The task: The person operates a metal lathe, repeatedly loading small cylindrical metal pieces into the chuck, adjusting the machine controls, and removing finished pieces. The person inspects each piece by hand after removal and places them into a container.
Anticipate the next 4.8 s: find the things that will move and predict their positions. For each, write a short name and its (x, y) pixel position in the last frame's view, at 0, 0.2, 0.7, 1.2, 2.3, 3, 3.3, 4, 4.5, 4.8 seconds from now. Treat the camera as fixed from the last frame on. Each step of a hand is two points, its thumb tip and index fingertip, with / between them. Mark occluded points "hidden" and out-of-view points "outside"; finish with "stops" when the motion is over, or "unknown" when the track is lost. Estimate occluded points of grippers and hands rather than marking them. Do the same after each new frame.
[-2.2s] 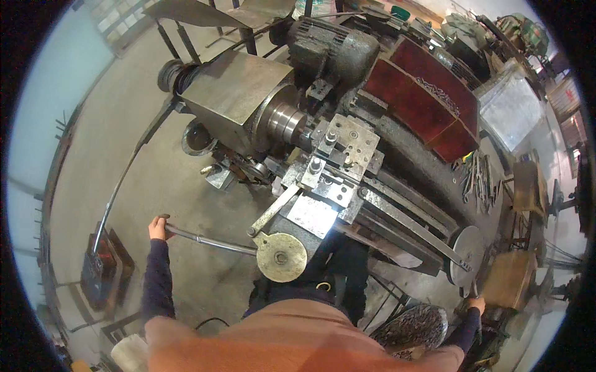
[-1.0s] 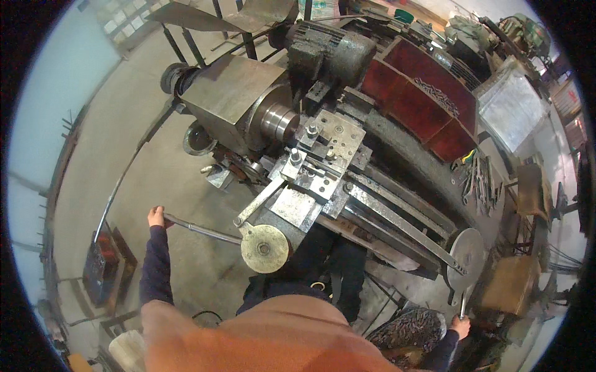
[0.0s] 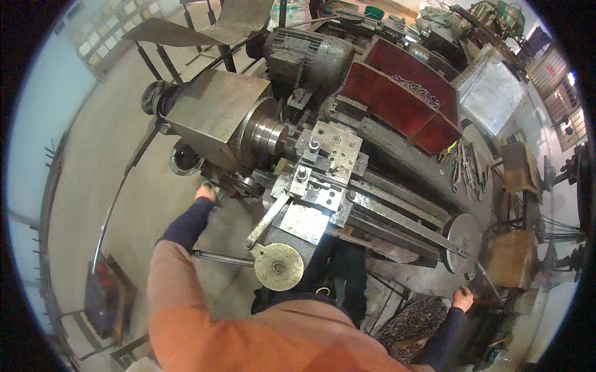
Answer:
long steel chuck clamping lever: (116, 197) (116, 197) (111, 198) (139, 228) (144, 200) (141, 196) (139, 192) (139, 160) (141, 169) (140, 169)
small cylindrical metal piece: hidden hidden (293, 142) (289, 131) (418, 229) (439, 152) hidden hidden hidden hidden
left hand: (211, 189)/(205, 189) (205, 195)/(200, 190) (122, 171)/(119, 166) (145, 230)/(143, 240) (147, 212)/(138, 207) (140, 216)/(133, 214) (137, 218)/(130, 211) (139, 194)/(126, 194) (138, 195)/(130, 190) (138, 194)/(129, 190)
right hand: (458, 293)/(464, 287) (471, 267)/(476, 261) (305, 146)/(298, 135) (295, 138)/(299, 135) (419, 268)/(410, 234) (443, 171)/(436, 155) (437, 125)/(436, 105) (458, 340)/(462, 332) (414, 341)/(418, 343) (412, 337)/(417, 340)

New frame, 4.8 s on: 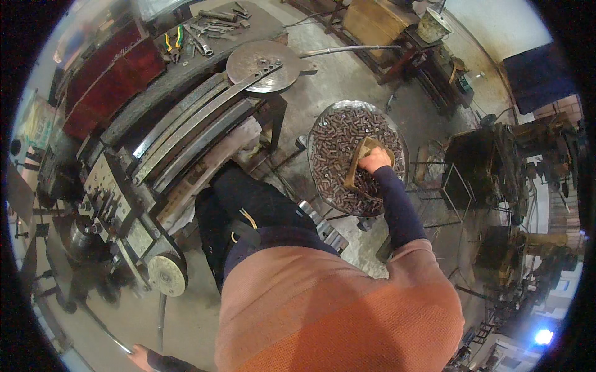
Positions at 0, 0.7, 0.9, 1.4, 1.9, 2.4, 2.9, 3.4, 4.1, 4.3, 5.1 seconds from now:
long steel chuck clamping lever: (112, 336) (124, 357) (131, 367) (131, 367) (131, 367) (131, 367) (131, 367) (131, 367) (134, 350) (133, 349) (125, 357)
small cylindrical metal piece: hidden (245, 147) (160, 197) (149, 219) (141, 230) (144, 237) (144, 235) (128, 229) (95, 212) stops
left hand: (131, 346)/(128, 351) (109, 290)/(98, 278) (148, 225)/(141, 210) (145, 223)/(155, 212) (139, 229)/(152, 229) (128, 243)/(142, 246) (140, 244)/(145, 240) (127, 273)/(127, 267) (164, 359)/(162, 362) (161, 358)/(161, 362) outside
right hand: (360, 162)/(370, 156) (274, 182)/(249, 151) (205, 226)/(172, 199) (186, 250)/(156, 222) (168, 255)/(146, 240) (172, 252)/(156, 240) (169, 253)/(155, 238) (152, 242)/(139, 230) (95, 207)/(94, 206) stops

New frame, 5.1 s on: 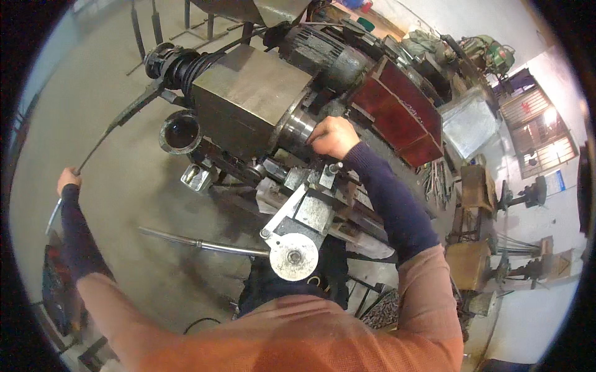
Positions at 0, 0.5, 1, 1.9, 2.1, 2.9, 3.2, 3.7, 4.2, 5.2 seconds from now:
steel cross-slide lever with brass disc: (203, 244) (203, 244) (203, 244) (203, 248) (204, 248) (224, 213) (221, 210) (222, 214) (219, 204) (219, 204)
steel carriage feed lever with large disc: (452, 283) (452, 283) (450, 273) (424, 293) (424, 291) (432, 287) (425, 291) (444, 288) (445, 298) (445, 298)
long steel chuck clamping lever: (91, 153) (87, 187) stops
lathe carriage with tool block: (341, 181) (341, 181) (341, 181) (342, 164) (344, 165) (344, 155) (342, 154) (335, 156) stops
left hand: (74, 178)/(71, 170) (189, 176)/(184, 171) (149, 195)/(148, 184) (130, 221)/(130, 215) (131, 220)/(131, 213) (176, 162)/(174, 165) (176, 154)/(173, 156) (180, 157)/(176, 156) (165, 171)/(157, 167) (155, 168)/(152, 156)
right hand: (318, 146)/(314, 141) (405, 200)/(403, 183) (445, 271)/(452, 263) (416, 304)/(419, 306) (416, 304)/(418, 304) (427, 295)/(431, 297) (414, 301)/(418, 306) (435, 285)/(441, 286) (409, 294)/(419, 289) (375, 186)/(375, 166)

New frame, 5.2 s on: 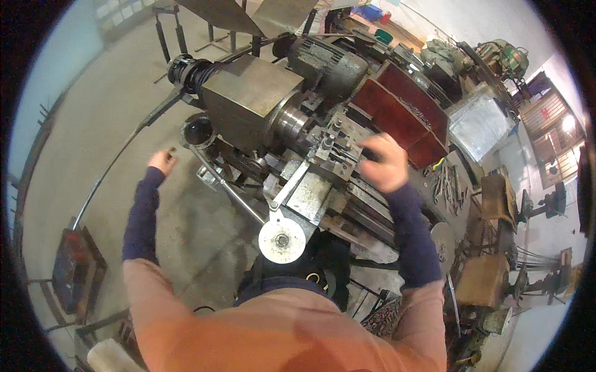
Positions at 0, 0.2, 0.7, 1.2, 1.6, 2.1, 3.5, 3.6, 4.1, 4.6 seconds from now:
long steel chuck clamping lever: (112, 163) (110, 163) (144, 185) (143, 173) (143, 172) (149, 152) (156, 195) stops
small cylindrical metal piece: hidden (298, 136) (333, 158) (377, 189) (388, 180) hidden hidden hidden hidden hidden
left hand: (174, 160)/(173, 149) (111, 150)/(108, 147) (146, 194)/(136, 205) (137, 198)/(131, 202) (136, 199)/(130, 202) (136, 188)/(126, 181) (452, 345)/(468, 334) outside outside (370, 251)/(372, 245)
right hand: (365, 164)/(362, 145) (306, 142)/(305, 136) (309, 136)/(311, 133) (375, 228)/(371, 195) (388, 216)/(386, 189) (423, 187)/(428, 166) (390, 339)/(397, 340) (392, 336)/(399, 339) (405, 339)/(408, 341) (387, 290)/(384, 255)

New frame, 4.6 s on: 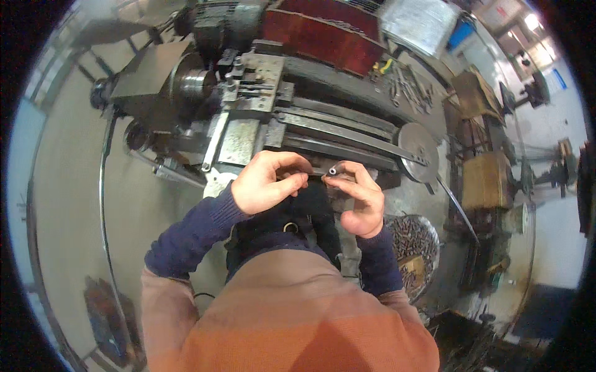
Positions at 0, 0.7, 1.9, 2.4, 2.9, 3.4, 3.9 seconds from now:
small cylindrical metal piece: (332, 172) (308, 161) (295, 162) (291, 166) (296, 165) (295, 163) (297, 168)
left hand: (305, 178)/(310, 171) (300, 164)/(303, 170) (291, 160)/(294, 168) (287, 159)/(289, 172) (287, 164)/(291, 173) stops
right hand: (342, 218)/(330, 178) (320, 203)/(309, 168) (306, 196)/(296, 166) (305, 203)/(296, 177) (311, 204)/(296, 173) (310, 203)/(298, 172) (303, 200)/(299, 176)

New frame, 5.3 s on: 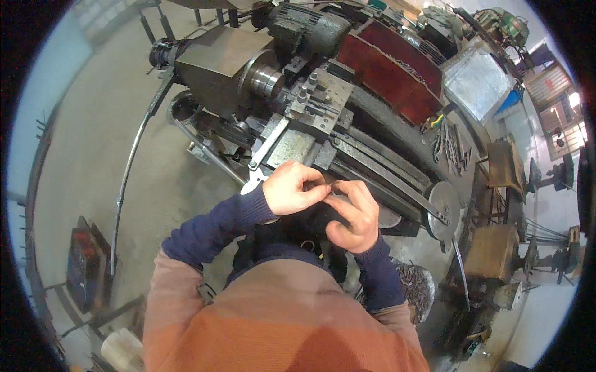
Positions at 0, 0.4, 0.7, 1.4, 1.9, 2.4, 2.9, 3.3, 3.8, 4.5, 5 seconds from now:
small cylindrical metal piece: (331, 188) (226, 52) hidden hidden hidden hidden (243, 58) stops
small cylindrical metal piece: hidden hidden hidden hidden (393, 318) (413, 307) (368, 210) (358, 205) (358, 203) (353, 205) (352, 203)
left hand: (327, 190)/(321, 190) (233, 56)/(222, 57) (226, 49)/(218, 50) (186, 127)/(185, 119) (205, 125)/(208, 117) (213, 136)/(214, 126) (342, 211)/(348, 206) (341, 207)/(347, 204) (347, 207)/(349, 205) (343, 198)/(345, 214) (345, 198)/(348, 217)
right hand: (334, 222)/(331, 194) (352, 229)/(351, 207) (368, 239)/(369, 221) (371, 269)/(379, 257) (386, 324)/(391, 318) (402, 317)/(408, 310) (364, 248)/(367, 217) (359, 243)/(358, 211) (361, 247)/(359, 211) (356, 243)/(356, 212) (355, 242)/(355, 213)

